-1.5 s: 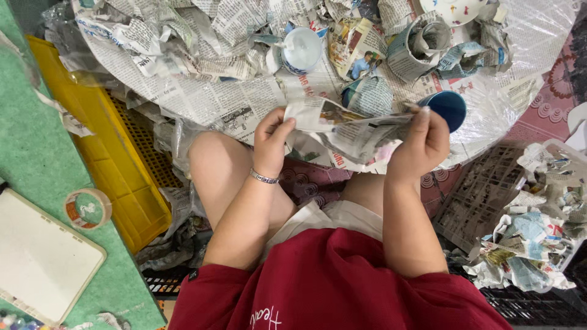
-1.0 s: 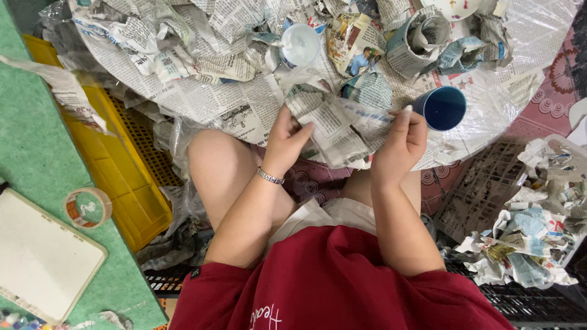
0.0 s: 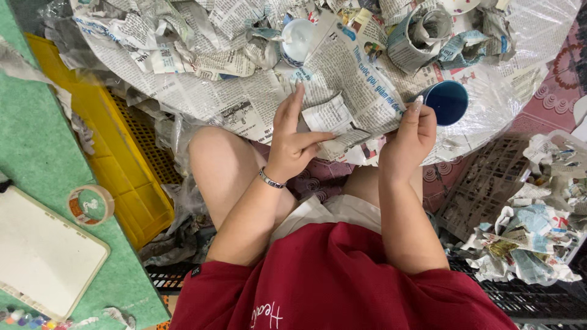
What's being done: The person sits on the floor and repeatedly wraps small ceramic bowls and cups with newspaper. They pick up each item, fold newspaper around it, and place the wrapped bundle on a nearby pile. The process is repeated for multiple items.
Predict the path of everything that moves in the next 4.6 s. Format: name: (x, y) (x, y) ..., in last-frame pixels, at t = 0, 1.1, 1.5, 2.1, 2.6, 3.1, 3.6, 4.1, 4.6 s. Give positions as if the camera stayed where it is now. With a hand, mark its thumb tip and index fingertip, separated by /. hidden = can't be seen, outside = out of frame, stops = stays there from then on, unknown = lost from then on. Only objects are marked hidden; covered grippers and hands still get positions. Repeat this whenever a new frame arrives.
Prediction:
newspaper sheet with blue headline: (347, 92) (345, 105) (308, 105) (273, 89) (287, 102) (277, 67) (279, 67) (256, 76) (258, 87)
small white cup with blue pattern: (297, 40) (297, 40) (299, 39) (301, 38) (326, 30) (288, 98) (285, 99) (283, 102) (279, 107)
left hand: (319, 145)/(330, 133) (315, 125)/(309, 120) (239, 164)/(228, 155) (310, 155)/(300, 107) (313, 149)/(294, 101) (313, 150)/(295, 99) (298, 126)/(262, 84) (301, 117)/(265, 89) (301, 117)/(255, 91)
right hand: (418, 106)/(406, 113) (422, 110)/(412, 115) (391, 95)/(384, 103) (321, 77)/(300, 50) (330, 53)/(334, 31) (298, 119)/(299, 107) (286, 121)/(284, 112) (297, 57)/(313, 8) (295, 108)/(286, 101)

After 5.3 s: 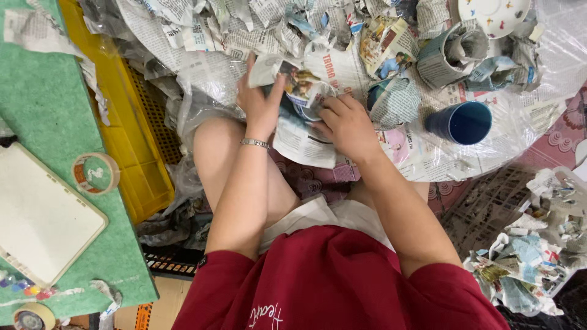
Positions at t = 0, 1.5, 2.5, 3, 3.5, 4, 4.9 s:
newspaper sheet with blue headline: (298, 96) (307, 114) (301, 102) (295, 105) (328, 156) (396, 200) (395, 210)
left hand: (283, 78)/(249, 52) (294, 98)/(310, 91) (294, 96)/(291, 84) (293, 109)/(298, 87) (286, 142)/(321, 109) (417, 256)/(436, 229) (403, 264)/(396, 235)
right hand: (316, 127)/(321, 115) (327, 115)/(330, 110) (302, 116)/(325, 80) (304, 126)/(301, 109) (350, 152)/(352, 147) (439, 197)/(415, 184) (443, 209)/(425, 194)

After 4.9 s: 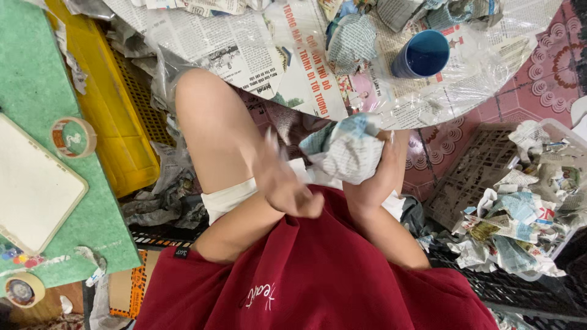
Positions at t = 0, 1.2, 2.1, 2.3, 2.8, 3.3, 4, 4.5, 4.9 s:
newspaper sheet with blue headline: (347, 151) (323, 179) (328, 181) (327, 180) (341, 157) (332, 168) (335, 147) (314, 94) (295, 24)
left hand: (335, 184)/(323, 151) (325, 154)/(320, 161) (329, 146)/(339, 146) (329, 145)/(347, 144) (298, 130)/(314, 106) (339, 171)/(348, 138) (347, 179)/(334, 121) (320, 108)/(306, 66) (311, 43)/outside
right hand: (393, 145)/(374, 131) (342, 161)/(330, 157) (331, 159)/(337, 173) (333, 157)/(334, 173) (367, 147)/(356, 155) (344, 177)/(334, 176) (356, 125)/(332, 115) (336, 84)/(333, 80) (316, 115)/(318, 105)

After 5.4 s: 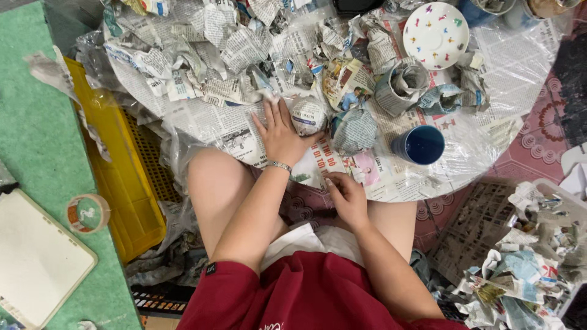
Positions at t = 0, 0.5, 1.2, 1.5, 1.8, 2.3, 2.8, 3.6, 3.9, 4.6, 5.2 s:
blue mug with pale blue interior: (481, 10) (481, 10) (481, 10) (481, 10) (481, 10) (481, 10) (481, 10) (485, 2) (494, 10) (435, 101) (289, 150)
crumpled grey newspaper sheet: (493, 4) (493, 4) (493, 4) (493, 4) (493, 4) (493, 4) (493, 4) (493, 4) (504, 4) (443, 67) (289, 147)
crumpled newspaper scrap: hidden hidden (256, 64) (262, 65) (261, 77) (236, 88) (225, 91) stops
left hand: (322, 137)/(278, 101) (305, 148)/(279, 108) (255, 73)/(244, 55) (266, 82)/(254, 71) (232, 79)/(240, 65) (240, 83)/(211, 65) (274, 77)/(275, 68) (281, 81)/(284, 75) (283, 80)/(285, 74) (269, 87)/(275, 78) (251, 118)/(258, 105)
right hand: (330, 185)/(328, 176) (334, 185)/(333, 178) (328, 186)/(326, 180) (331, 185)/(328, 178) (330, 183)/(328, 176) (321, 185)/(315, 174) (407, 8)/outside (470, 31)/(484, 12) (468, 41)/(485, 33) (427, 145)/(444, 147) (293, 173)/(296, 167)

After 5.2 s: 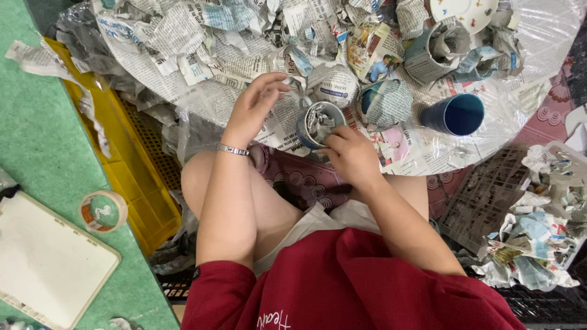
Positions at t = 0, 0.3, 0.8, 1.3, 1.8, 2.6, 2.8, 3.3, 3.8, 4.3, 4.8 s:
blue mug with pale blue interior: (320, 126) (320, 105) (318, 103) (314, 111) stops
crumpled grey newspaper sheet: (322, 123) (320, 104) (320, 103) (318, 104) (315, 102) (345, 131) (359, 162) (357, 161) (353, 160) (342, 163) (336, 167)
left hand: (279, 92)/(285, 76) (304, 106)/(299, 77) (310, 107)/(301, 92) (304, 103)/(298, 95) (298, 92)/(288, 96) (321, 140)/(318, 154) (334, 169)/(326, 181) (336, 168)/(330, 165) (345, 185)/(339, 163) (330, 159)/(329, 152) (340, 171)/(326, 160)
right hand: (323, 150)/(326, 143) (321, 132)/(324, 126) (321, 148)/(321, 123) (323, 168)/(324, 141) (325, 172)/(327, 146) (349, 184)/(357, 153) (353, 181)/(370, 146) (357, 175)/(365, 149) (351, 173)/(346, 162) (359, 169)/(355, 162) (354, 190)/(377, 156)

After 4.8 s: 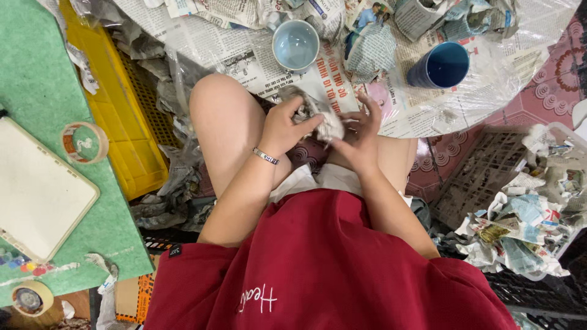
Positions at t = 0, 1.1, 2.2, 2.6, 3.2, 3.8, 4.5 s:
blue mug with pale blue interior: (295, 45) (295, 45) (295, 45) (295, 45) (295, 45) (295, 53) (294, 63)
crumpled grey newspaper sheet: (315, 116) (294, 120) (343, 117) (345, 109) (292, 89) (256, 40) (221, 51)
left hand: (318, 121)/(307, 111) (229, 83)/(221, 70) (325, 156)/(312, 132) (293, 141)/(313, 126) (162, 47)/(169, 20) (277, 112)/(274, 52) (252, 81)/(249, 76)
right hand: (330, 140)/(357, 107) (359, 139)/(354, 139) (379, 126)/(371, 113) (383, 129)/(377, 99) (356, 71)/(350, 69) (298, 58)/(296, 54) (298, 91)/(302, 77)

